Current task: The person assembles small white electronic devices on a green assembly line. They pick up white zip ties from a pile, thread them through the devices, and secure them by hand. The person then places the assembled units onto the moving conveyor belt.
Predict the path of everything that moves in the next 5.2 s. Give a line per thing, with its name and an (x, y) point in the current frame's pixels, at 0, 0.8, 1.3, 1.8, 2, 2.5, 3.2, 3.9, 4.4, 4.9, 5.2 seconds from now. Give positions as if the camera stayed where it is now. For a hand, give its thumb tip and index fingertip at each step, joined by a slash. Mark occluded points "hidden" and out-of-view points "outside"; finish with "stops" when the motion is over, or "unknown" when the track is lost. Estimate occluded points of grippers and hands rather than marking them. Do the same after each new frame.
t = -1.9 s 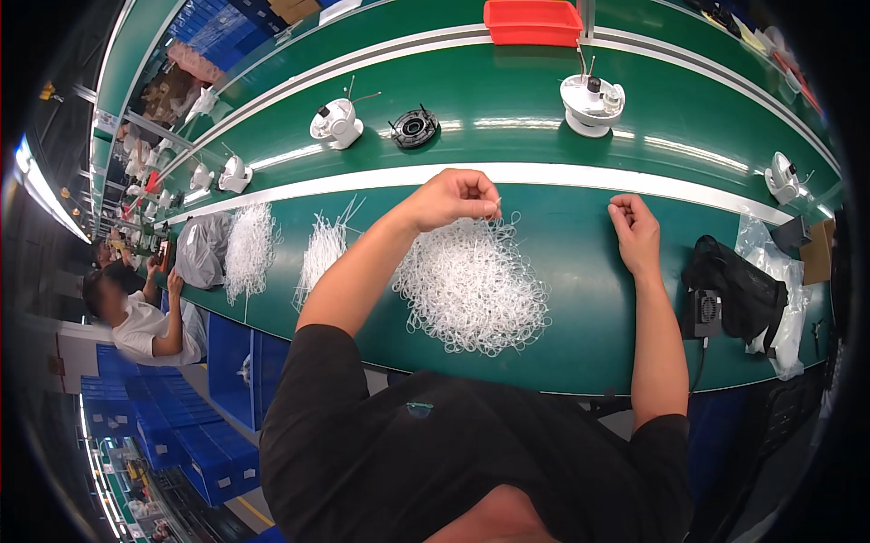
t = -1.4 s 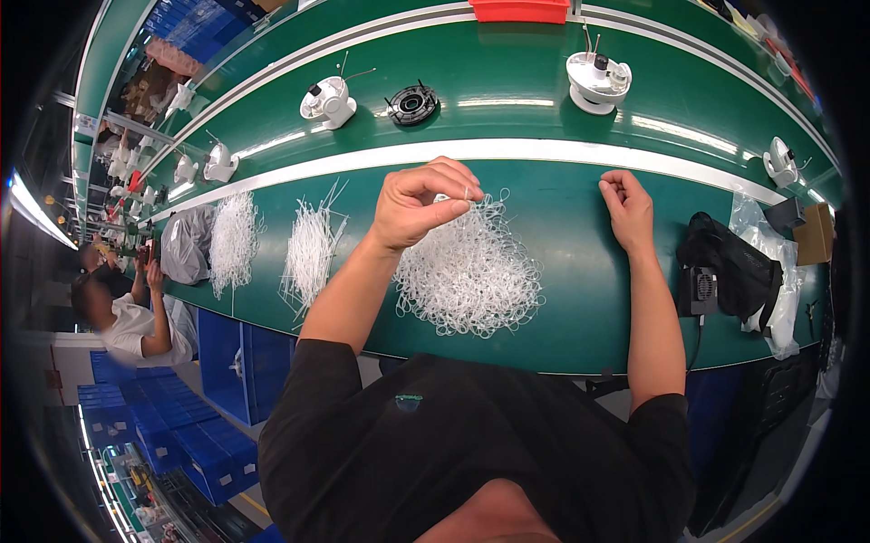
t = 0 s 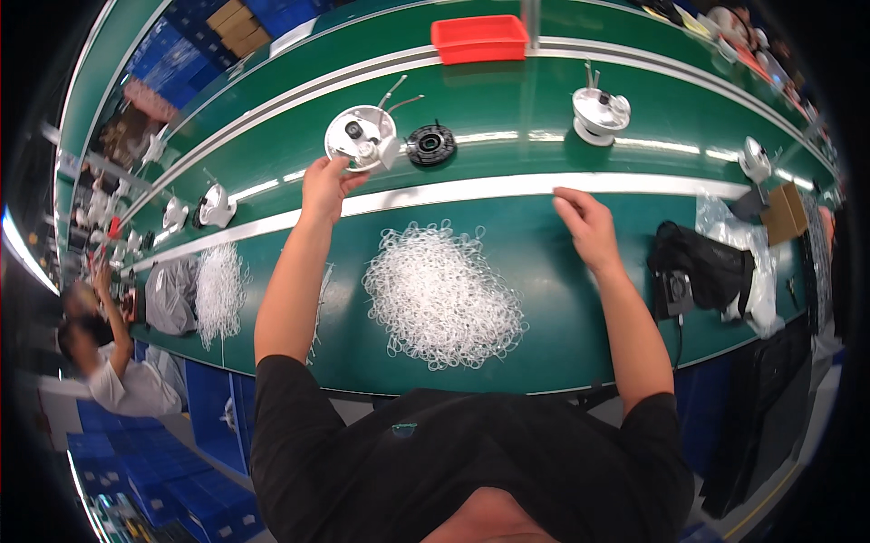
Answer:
white round device with wires: (362, 138) (587, 249) (577, 241) (577, 243) (574, 238) (573, 237) (580, 240) (478, 124) (511, 123) stops
small white tie loop: hidden hidden (548, 171) (561, 188) (560, 195) hidden hidden hidden hidden hidden hidden
left hand: (345, 158)/(351, 155) (534, 224)/(525, 225) (544, 172)/(544, 167) (557, 196)/(554, 190) (556, 203)/(549, 201) (547, 210)/(548, 206) (542, 202)/(536, 196) (438, 122)/(440, 128) (467, 236)/(452, 228) (471, 220)/(456, 224) (466, 200)/(454, 209)
right hand: (557, 202)/(556, 193) (583, 184)/(568, 185) (565, 197)/(558, 194) (568, 198)/(560, 184) (568, 200)/(559, 179) (594, 181)/(582, 187) (570, 218)/(571, 210) (573, 202)/(572, 194) (565, 212)/(567, 205) stops

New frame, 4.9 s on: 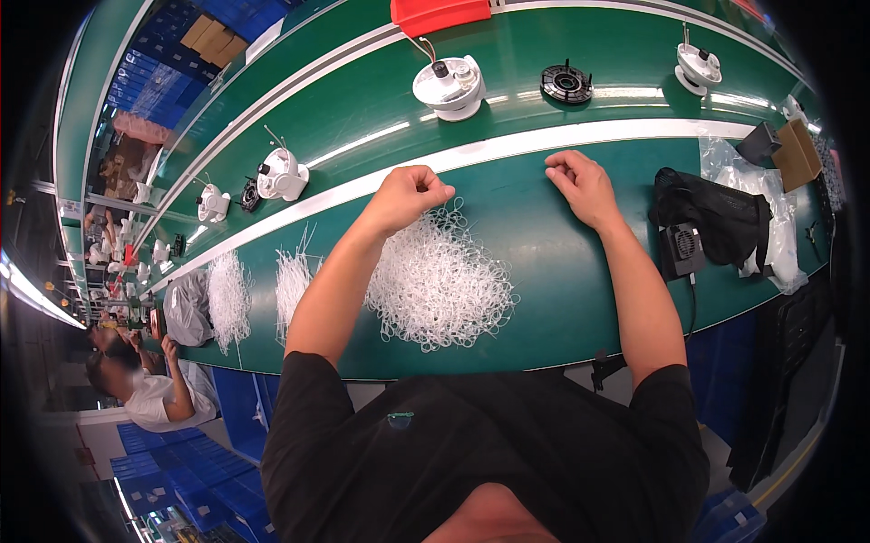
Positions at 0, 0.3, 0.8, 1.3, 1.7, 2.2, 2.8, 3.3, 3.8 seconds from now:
white round device with wires: (281, 174) (281, 174) (281, 174) (304, 155) (486, 180) (544, 212) (534, 209) (527, 208) (525, 203)
left hand: (450, 192)/(435, 198) (436, 174)/(426, 185) (280, 179)/(287, 186) (313, 163)/(315, 160) (461, 176)/(461, 173) (498, 169)/(494, 162) (518, 149)/(517, 141) (530, 160)/(526, 157) (519, 173)/(523, 169)
right hand: (551, 171)/(553, 163) (558, 172)/(558, 162) (559, 171)/(560, 163) (544, 162)/(544, 147) (518, 140)/(518, 124) (549, 155)/(537, 147) (539, 162)/(529, 154) (543, 162)/(531, 155) (571, 138)/(560, 141)

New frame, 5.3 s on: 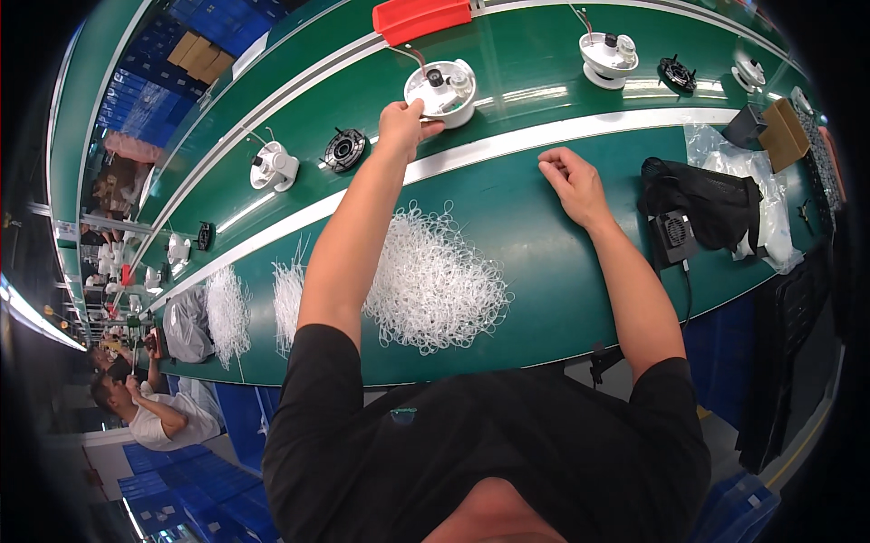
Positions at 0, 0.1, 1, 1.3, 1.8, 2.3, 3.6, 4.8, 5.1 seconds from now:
white round device with wires: (440, 92) (434, 92) (630, 56) stops
white round device with wires: (273, 167) (273, 167) (273, 167) (273, 167) (301, 147) (414, 171) (507, 215) (510, 207) (519, 206)
small white tie loop: hidden hidden hidden (353, 150) hidden hidden (505, 149) hidden hidden
left hand: (421, 99)/(425, 107) (420, 102)/(421, 112) (448, 186)/(438, 186) (342, 150)/(342, 153) (299, 155)/(306, 159) (408, 164)/(419, 166) (503, 153)/(501, 147) (502, 175)/(504, 172) (504, 177)/(504, 173)
right hand: (544, 165)/(545, 162) (544, 167)/(545, 164) (541, 178)/(544, 173) (540, 179)/(543, 175) (540, 174)/(541, 169) (507, 149)/(499, 136) (517, 158)/(516, 153) (543, 139)/(535, 145) (540, 161)/(541, 162)

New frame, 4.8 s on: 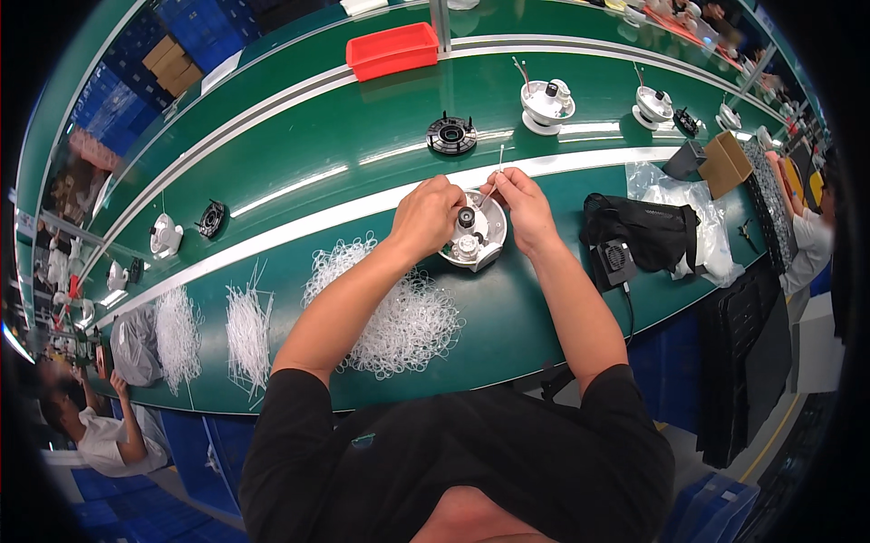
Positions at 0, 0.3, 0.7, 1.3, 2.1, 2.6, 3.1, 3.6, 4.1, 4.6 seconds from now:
white round device with wires: (472, 231) (477, 230) (481, 232) (473, 220) (383, 122) stops
white round device with wires: (165, 236) (165, 236) (165, 236) (165, 236) (165, 236) (165, 236) (165, 236) (165, 236) (152, 224) (396, 200)
left hand: (456, 209)/(458, 206) (457, 211)/(458, 208) (452, 203)/(446, 201) (435, 205)/(435, 212) (370, 228)/(358, 223) (379, 233)/(375, 226) (325, 206)/(322, 205) (195, 224)/(203, 232) (216, 209)/(219, 207) (375, 204)/(374, 200)
right hand: (495, 177)/(487, 182) (492, 197)/(492, 198) (485, 215)/(487, 209) (506, 184)/(502, 186) (493, 202)/(493, 198) (493, 203)/(493, 199) (498, 203)/(498, 198) (497, 207)/(497, 201) (498, 204)/(498, 191) (434, 219)/(441, 169)

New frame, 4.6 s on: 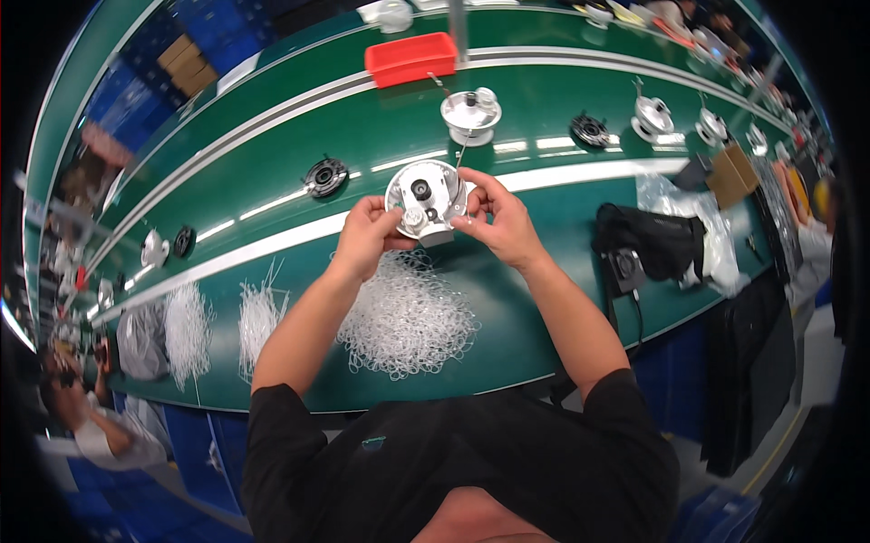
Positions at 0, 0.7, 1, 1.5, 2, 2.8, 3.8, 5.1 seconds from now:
white round device with wires: (426, 201) (508, 236) (499, 224) (501, 222) (499, 223) (498, 224) (446, 181) (389, 142)
small white tie loop: hidden hidden (471, 185) (477, 175) (489, 194) hidden hidden hidden
left hand: (398, 207)/(395, 203) (469, 227)/(464, 223) (462, 182)/(465, 178) (471, 180)/(472, 174) (485, 198)/(482, 194) (470, 211)/(478, 202) (410, 183)/(417, 186) (423, 255)/(421, 246)
right hand: (456, 223)/(463, 175) (513, 193)/(502, 188) (499, 192)/(491, 184) (497, 198)/(492, 195) (497, 197)/(490, 190) (505, 202)/(505, 201) (516, 196)/(513, 193) (502, 211)/(503, 206)

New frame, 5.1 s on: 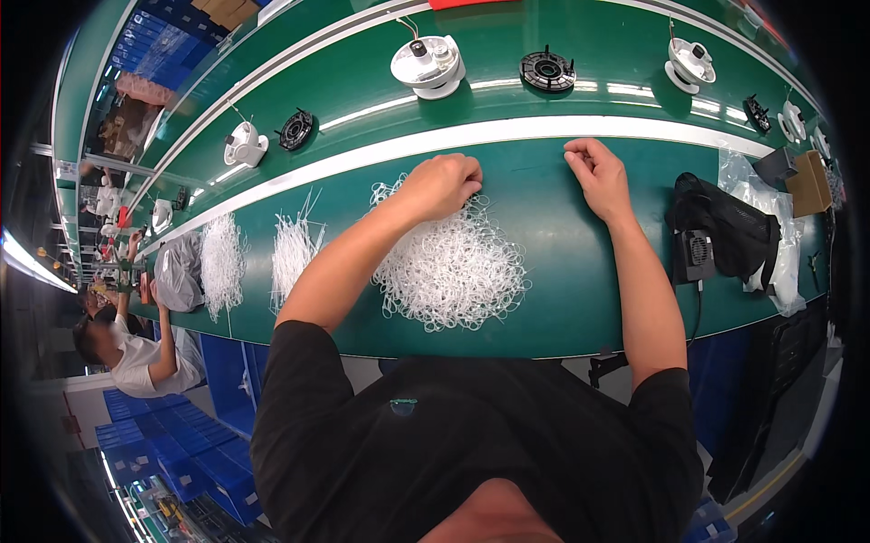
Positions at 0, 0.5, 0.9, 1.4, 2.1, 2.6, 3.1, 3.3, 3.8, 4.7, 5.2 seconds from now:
white round device with wires: (245, 144) (245, 144) (245, 144) (245, 144) (228, 152) (534, 170) (571, 182) (570, 180) (562, 178) (553, 183) (557, 186)
small white tie loop: hidden hidden hidden hidden hidden hidden hidden hidden (536, 105) (553, 134) hidden
left hand: (475, 195)/(473, 185) (478, 187)/(472, 180) (346, 134)/(347, 131) (246, 153)/(260, 159) (311, 128)/(319, 123) (493, 170)/(501, 170) (524, 180)/(521, 186) (505, 156)/(506, 164) (531, 113)/(530, 103) (544, 146)/(538, 142) (532, 150)/(536, 147)
right hand: (569, 157)/(570, 151) (572, 155)/(572, 148) (573, 155)/(573, 149) (576, 157)/(577, 152) (556, 148)/(551, 131) (566, 133)/(565, 122) (580, 125)/(566, 124) (577, 123)/(563, 124) (561, 128)/(552, 129) (566, 127)/(557, 126) (563, 154)/(564, 149)

